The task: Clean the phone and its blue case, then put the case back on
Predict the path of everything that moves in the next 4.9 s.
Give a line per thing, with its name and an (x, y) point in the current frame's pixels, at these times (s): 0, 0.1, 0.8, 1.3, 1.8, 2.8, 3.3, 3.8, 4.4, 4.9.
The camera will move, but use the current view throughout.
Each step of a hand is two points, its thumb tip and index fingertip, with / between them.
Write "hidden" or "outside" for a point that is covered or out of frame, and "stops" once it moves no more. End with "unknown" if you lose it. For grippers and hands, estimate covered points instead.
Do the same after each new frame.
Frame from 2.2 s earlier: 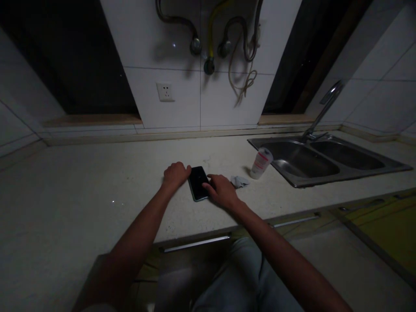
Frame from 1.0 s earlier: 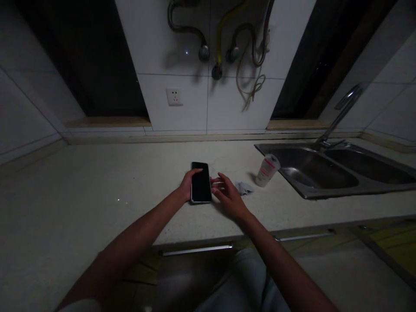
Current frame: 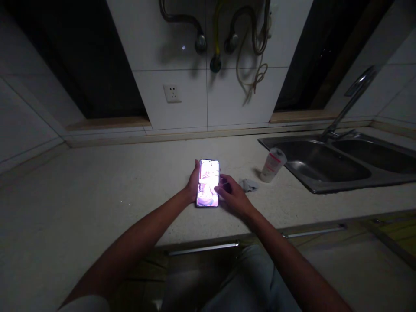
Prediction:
smartphone with black screen: (208, 183) (208, 183) (209, 183) (207, 179) (214, 175) (210, 176) (209, 176) (209, 175) (211, 171) (208, 171)
blue phone case: (208, 185) (208, 185) (209, 185) (208, 181) (214, 177) (210, 177) (210, 177) (210, 176) (213, 172) (209, 168)
left hand: (197, 161)/(220, 171) (197, 161)/(221, 171) (196, 161)/(220, 171) (192, 159)/(214, 165) (216, 167)/(216, 172) (208, 161)/(210, 172) (205, 160)/(211, 173) (212, 163)/(205, 165) (222, 179)/(205, 162) unknown
right hand: (216, 188)/(217, 178) (217, 188)/(217, 178) (216, 187)/(217, 176) (218, 186)/(214, 186) (224, 179)/(220, 183) (219, 187)/(214, 181) (218, 187)/(212, 182) (217, 187)/(215, 181) (217, 188)/(216, 178) (215, 182)/(211, 172)

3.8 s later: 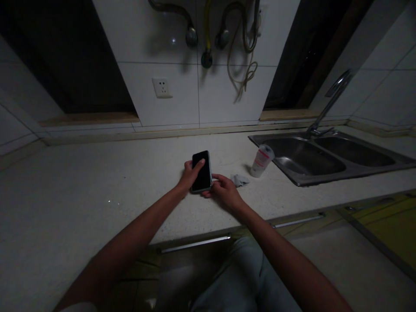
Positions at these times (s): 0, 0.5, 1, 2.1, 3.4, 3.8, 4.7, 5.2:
smartphone with black screen: (202, 172) (203, 168) (201, 168) (204, 169) (194, 174) (198, 169) (192, 174) (190, 174)
blue phone case: (202, 172) (205, 169) (201, 165) (205, 168) (217, 167) (217, 169) (217, 173) (212, 177)
left hand: (204, 160)/(197, 162) (214, 175)/(198, 159) unknown
right hand: (209, 184)/(207, 177) (210, 185)/(208, 175) (207, 178)/(203, 169) (210, 185)/(202, 175) (222, 177)/(218, 179) unknown

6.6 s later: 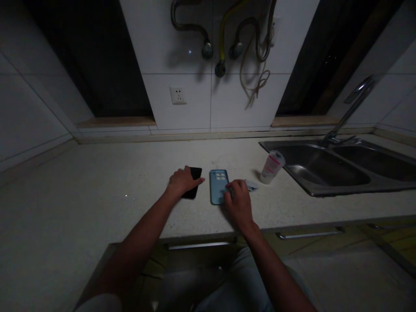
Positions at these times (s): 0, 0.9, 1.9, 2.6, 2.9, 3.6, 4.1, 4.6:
white and pink cleaner tube: (272, 166) hidden (243, 175) (249, 172) (259, 168) (272, 166) stops
small grey cleaning cloth: (251, 185) (251, 185) (251, 185) (251, 185) (251, 185) (251, 185) (264, 183) (261, 184)
left hand: (205, 179)/(188, 168) (228, 180)/(230, 173) (234, 183)/(235, 179) (237, 183)/(239, 173) (233, 179)/(232, 172) (244, 193)/(241, 190) stops

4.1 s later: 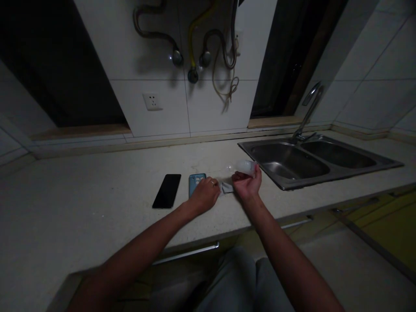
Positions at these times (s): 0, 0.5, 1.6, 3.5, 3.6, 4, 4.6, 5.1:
white and pink cleaner tube: (245, 168) (244, 168) (245, 165) (241, 168) (242, 168) (242, 169) (227, 177) (226, 181)
small grey cleaning cloth: (227, 186) (225, 188) (210, 188) (205, 193) (205, 193) (203, 194) (203, 195) (199, 185)
left hand: (219, 192)/(219, 193) (220, 194)/(220, 194) (207, 179)/(212, 176) (206, 177)/(207, 180) (207, 176)/(205, 180) (207, 178)/(203, 182) (209, 177)/(207, 181) (205, 164)/(204, 170)
right hand: (256, 163)/(249, 167) (255, 164)/(249, 166) (242, 164)/(241, 163) (246, 163)/(246, 162) (245, 164)/(245, 163) (237, 166)/(237, 169) (221, 177)/(224, 174) (220, 186)/(225, 173)

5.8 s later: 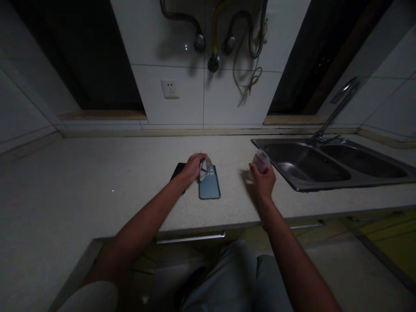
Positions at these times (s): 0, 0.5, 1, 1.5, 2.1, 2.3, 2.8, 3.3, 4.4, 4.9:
blue phone case: (209, 182) (209, 182) (209, 182) (208, 181) (216, 183) (216, 182) (219, 181) (217, 177) (220, 181) (219, 177)
small grey cleaning cloth: (205, 168) (210, 173) (215, 168) (220, 167) (219, 166) (218, 166) (218, 174) (212, 194) hidden (224, 184)
left hand: (208, 155)/(205, 157) (213, 161)/(210, 161) (208, 153)/(210, 158) (203, 174)/(200, 169) (215, 162)/(217, 166) (212, 159)/(222, 167) (211, 160)/(225, 166) (207, 159)/(223, 164) (214, 159)/(226, 165) (214, 160)/(226, 167)
right hand: (251, 163)/(256, 163) (240, 175)/(243, 167) (218, 160)/(218, 161) (219, 160)/(224, 167) (219, 163)/(219, 164) (219, 164)/(217, 161) (216, 173)/(210, 167) (221, 199)/(211, 196) (216, 164)/(212, 162) (225, 181)/(220, 181)

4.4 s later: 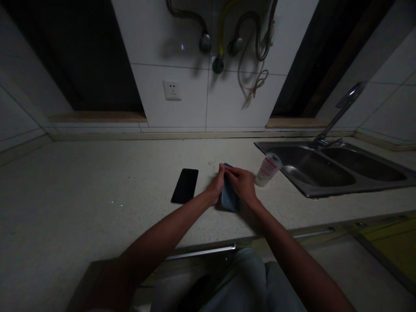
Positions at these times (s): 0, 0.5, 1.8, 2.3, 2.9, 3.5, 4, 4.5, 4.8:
small grey cleaning cloth: hidden (234, 192) (236, 188) (234, 183) (246, 180) (244, 172) (240, 189) (235, 208) (238, 182)
left hand: (222, 165)/(235, 171) (222, 166)/(236, 174) (227, 167)/(241, 174) (225, 168)/(237, 174) (231, 170)/(230, 170) (228, 175)/(231, 174) (214, 164)/(230, 171) (217, 165)/(232, 171) (219, 165)/(233, 170)
right hand: (225, 171)/(221, 168) (235, 188)/(230, 188) (238, 188)/(233, 186) (235, 174)/(233, 172) (248, 169)/(248, 170) (248, 171)/(247, 162) (216, 198)/(211, 180) (229, 233)/(222, 209) (227, 206)/(231, 182)

